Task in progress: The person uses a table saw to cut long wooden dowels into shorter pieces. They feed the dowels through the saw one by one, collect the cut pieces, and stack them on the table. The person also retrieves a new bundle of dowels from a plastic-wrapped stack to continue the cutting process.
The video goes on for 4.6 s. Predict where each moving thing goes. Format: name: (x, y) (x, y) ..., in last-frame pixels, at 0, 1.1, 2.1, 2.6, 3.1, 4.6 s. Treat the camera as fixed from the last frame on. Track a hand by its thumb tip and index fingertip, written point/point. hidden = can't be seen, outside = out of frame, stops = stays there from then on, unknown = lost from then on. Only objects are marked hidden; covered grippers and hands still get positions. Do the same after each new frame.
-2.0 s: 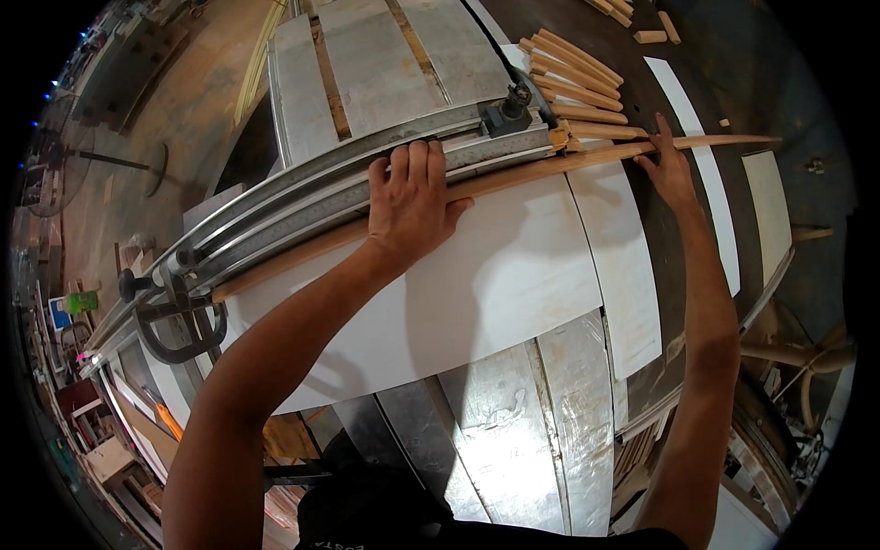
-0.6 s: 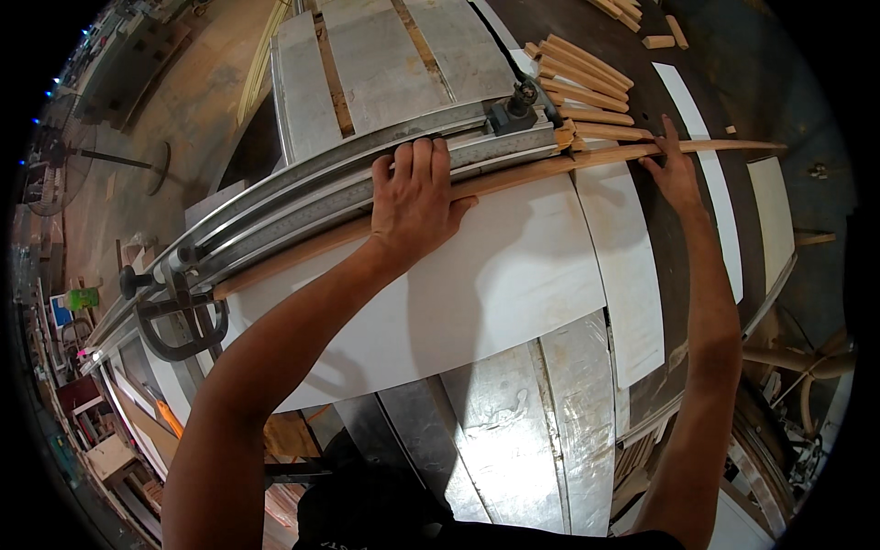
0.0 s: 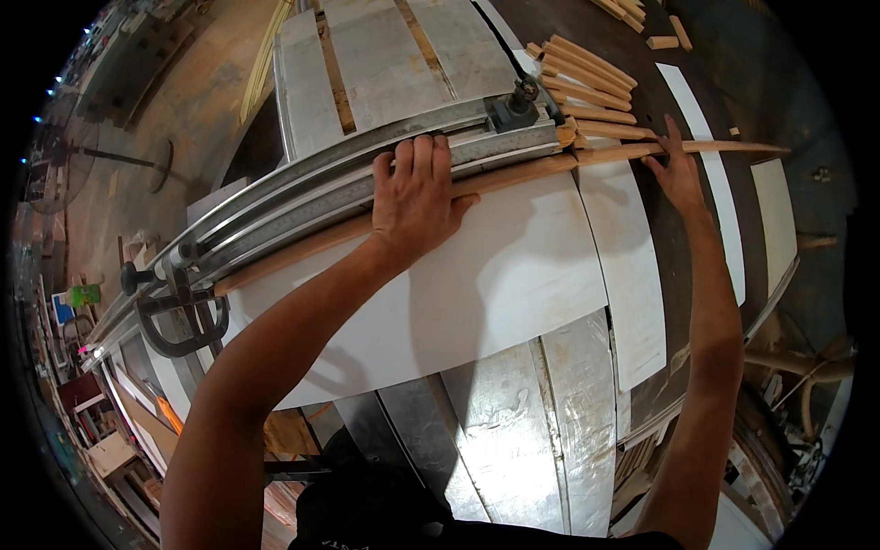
shorter wooden dowel: (382, 220) (383, 218) (384, 216) (428, 300) (337, 349) (349, 351)
long wooden dowel: (693, 146) (702, 175) (670, 274) (615, 331) (636, 326) (643, 318)
orange air blow gun with hose: (165, 407) (165, 407) (165, 407) (165, 407) (165, 407) (603, 365)
sliding saw table with metal fence: (415, 264) (415, 268) (370, 266) (308, 267) stops
left hand: (470, 200)/(438, 140) (468, 195)/(436, 138) (388, 255)/(380, 216) (407, 323)/(408, 308) (284, 353)/(259, 327) (322, 487)/(323, 468)
right hand: (648, 157)/(668, 113) (665, 211)/(677, 175) (523, 383)/(545, 354) (475, 420)/(487, 398) (488, 405)/(505, 384) (621, 315)/(598, 303)

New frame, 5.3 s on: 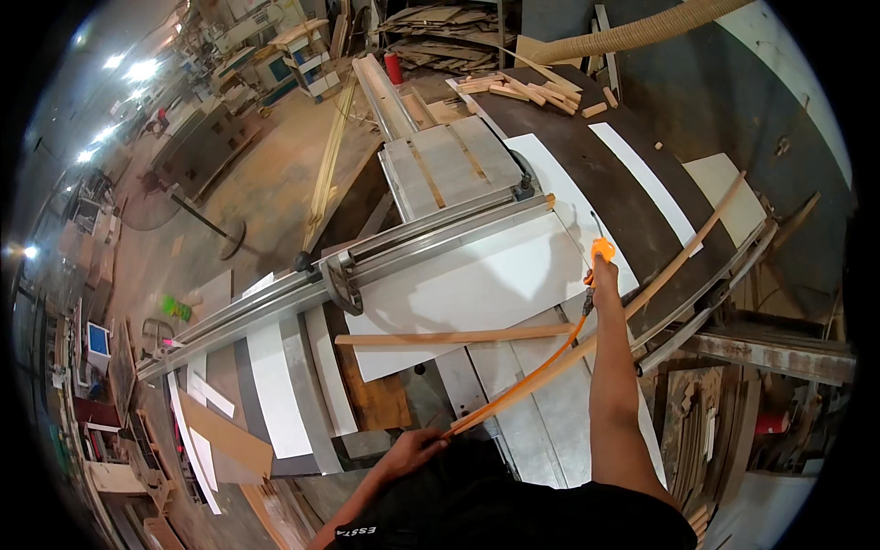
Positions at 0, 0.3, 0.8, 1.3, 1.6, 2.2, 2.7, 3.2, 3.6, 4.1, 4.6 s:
shorter wooden dowel: (458, 337) (458, 337) (458, 337) (458, 337) (458, 337) (458, 337) (458, 337) (458, 337) (459, 338) (476, 367) (489, 361)
long wooden dowel: (638, 302) (638, 302) (638, 302) (638, 302) (638, 302) (638, 302) (638, 302) (638, 302) (631, 307) (590, 264) (575, 254)
orange air blow gun with hose: (601, 254) (629, 285) (611, 416) (424, 505) (441, 486) (305, 467) (231, 411) stops
left hand: (444, 443)/(444, 441) (439, 453)/(441, 448) (404, 490)/(412, 481) (412, 502)/(414, 501) (395, 495)/(400, 494) (392, 495)/(402, 476) (268, 444)/(256, 429) (371, 398)/(352, 373) (449, 347)/(454, 333) (450, 398)/(451, 378) (449, 322)/(445, 300)
right hand: (598, 249)/(591, 258) (624, 277)/(616, 283) (651, 398)/(623, 368) (433, 501)/(459, 497) (447, 484)/(464, 480) (327, 460)/(328, 458) (433, 464)/(437, 455) (526, 403)/(528, 385) (535, 393)/(530, 378) (477, 325)/(475, 312) (518, 340)/(533, 317)

